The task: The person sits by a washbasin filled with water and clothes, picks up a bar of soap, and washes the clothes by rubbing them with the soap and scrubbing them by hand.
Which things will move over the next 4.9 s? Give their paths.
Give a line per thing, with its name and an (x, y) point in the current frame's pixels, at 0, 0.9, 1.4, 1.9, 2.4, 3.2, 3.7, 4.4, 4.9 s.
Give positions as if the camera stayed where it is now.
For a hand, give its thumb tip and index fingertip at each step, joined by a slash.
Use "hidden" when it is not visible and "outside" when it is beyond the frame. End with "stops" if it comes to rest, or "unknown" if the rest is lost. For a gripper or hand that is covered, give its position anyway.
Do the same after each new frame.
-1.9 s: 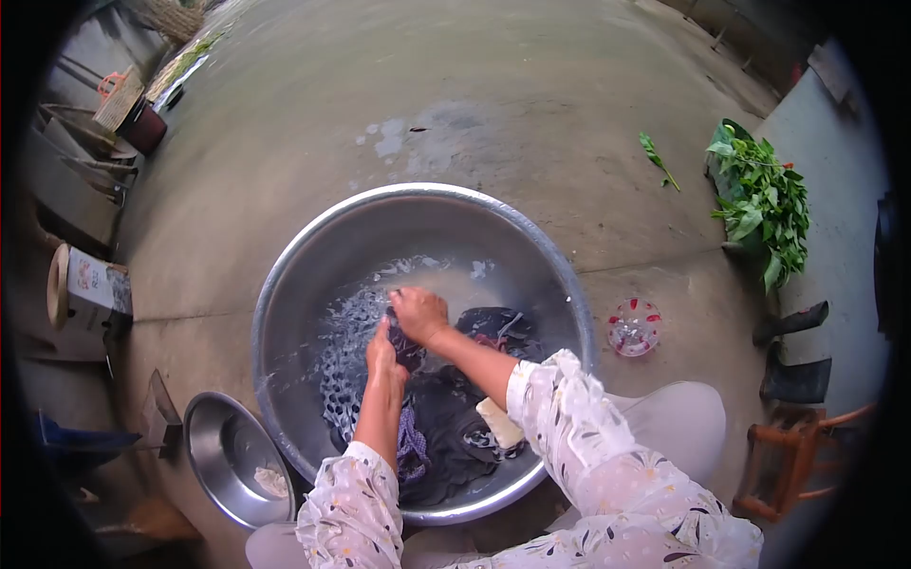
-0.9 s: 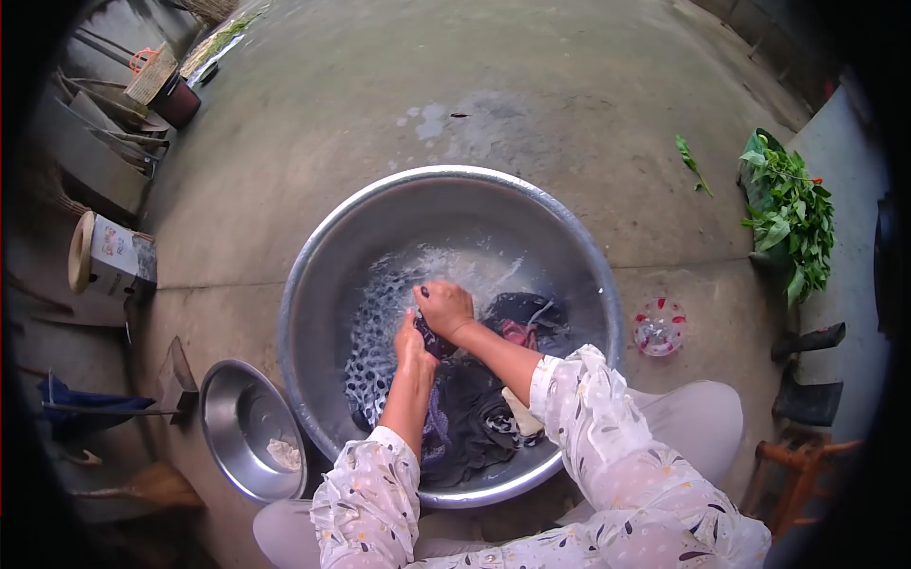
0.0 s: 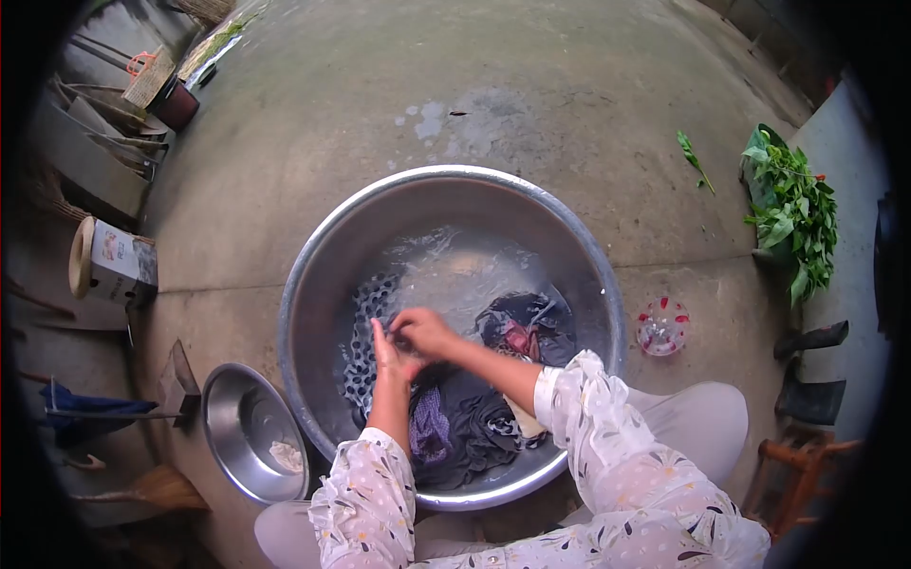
dark purple garment: (406, 343) (441, 308) (417, 297) (384, 321) (424, 334) (443, 335) (447, 340) (406, 413) (417, 401)
left hand: (371, 320)/(405, 320) (415, 328)/(416, 316) (383, 312)/(386, 309) (301, 319)/(308, 311) (334, 326)/(358, 311) (400, 355)/(369, 351) (378, 369)/(371, 372) (377, 368)/(385, 355) (382, 363)/(406, 342)
right hand: (402, 332)/(392, 328) (436, 240)/(427, 248) (432, 272)/(405, 259) (453, 315)/(459, 284) (477, 297)/(479, 288) (497, 263)/(487, 263) (489, 271)/(483, 270) (432, 409)/(433, 399) (511, 419)/(517, 384)

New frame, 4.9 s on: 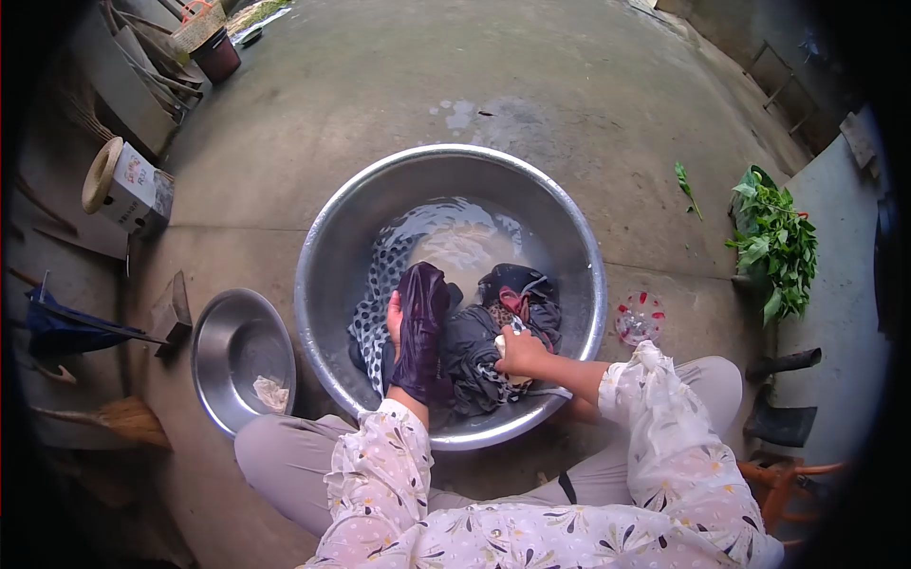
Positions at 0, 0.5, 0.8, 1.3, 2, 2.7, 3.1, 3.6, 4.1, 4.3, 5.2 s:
dark purple garment: (420, 330) (439, 353) (459, 351) (462, 340) (427, 308) (420, 313) (443, 317) (469, 296) (467, 282) (462, 268) (454, 325)
cream bar of soap: (505, 350) (424, 313) (457, 265) (467, 263) (469, 348) (484, 356) (493, 361) stops
left hand: (396, 290)/(422, 274) (399, 297)/(453, 276) (422, 290)/(481, 281) (416, 292)/(472, 280) (380, 273)/(423, 253) (373, 269)/(416, 252) (391, 269)/(455, 257) (456, 261)/(477, 269) (426, 284)/(425, 278) (433, 285)/(432, 277) (432, 274)/(443, 275)
right hand: (500, 365)/(509, 334) (420, 337)/(414, 309) (443, 277)/(457, 255) (458, 271)/(471, 255) (462, 341)/(479, 327) (461, 359)/(465, 338) (439, 273)/(445, 230) (464, 230)/(481, 243) (469, 265)/(485, 268) (488, 212)/(482, 218) (419, 267)/(418, 270)

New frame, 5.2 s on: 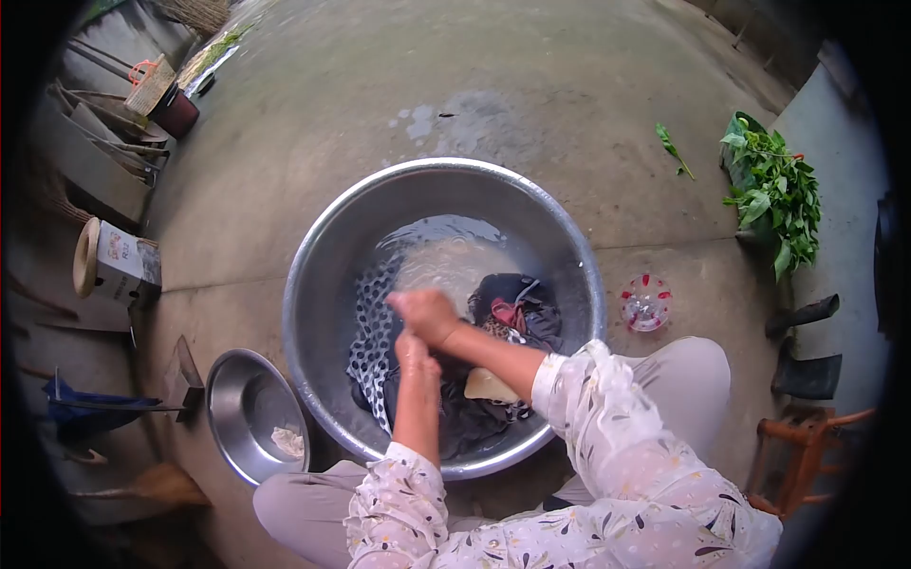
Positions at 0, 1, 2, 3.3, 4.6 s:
dark purple garment: (444, 358) (444, 329) (444, 346) (440, 357) (441, 336)
left hand: (411, 310)/(424, 308) (415, 301)/(421, 312) (413, 307)/(425, 309) (400, 307)/(416, 303) (428, 298)/(443, 302)
right hand: (395, 308)/(395, 309) (432, 258)/(445, 278) (406, 297)/(414, 302) (393, 309)/(406, 311) (406, 268)/(422, 284)

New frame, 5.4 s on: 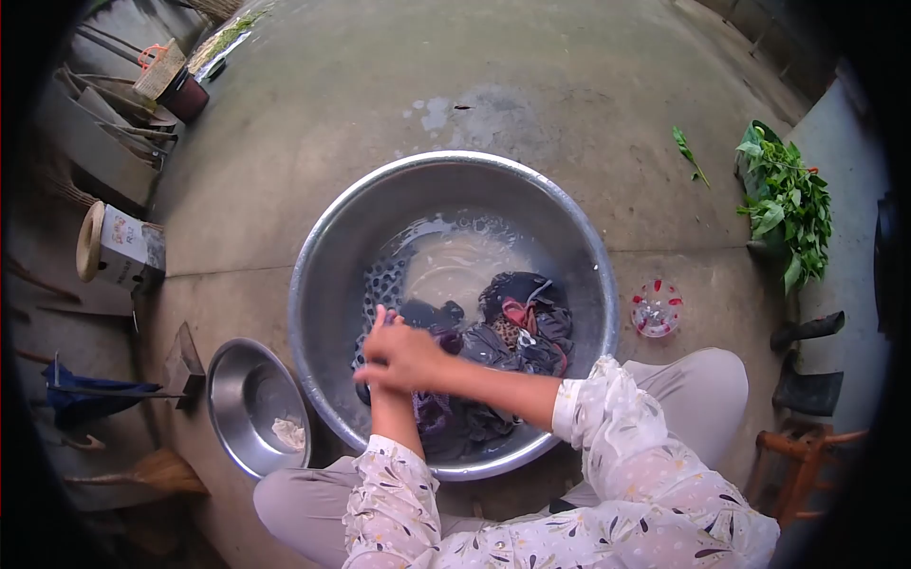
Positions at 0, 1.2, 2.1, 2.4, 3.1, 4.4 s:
dark purple garment: (434, 346) (451, 328) (379, 356) (400, 322) (417, 321) (443, 347)
left hand: (377, 325)/(394, 314) (437, 289)/(455, 288) (381, 309)/(393, 298) (385, 304)/(401, 306) (388, 309)/(397, 306) (415, 332)/(412, 316)
right hand: (364, 376)/(374, 357) (420, 255)/(425, 272) (365, 357)/(376, 340) (389, 323)/(403, 324) (417, 302)/(421, 285) (368, 362)/(382, 350)

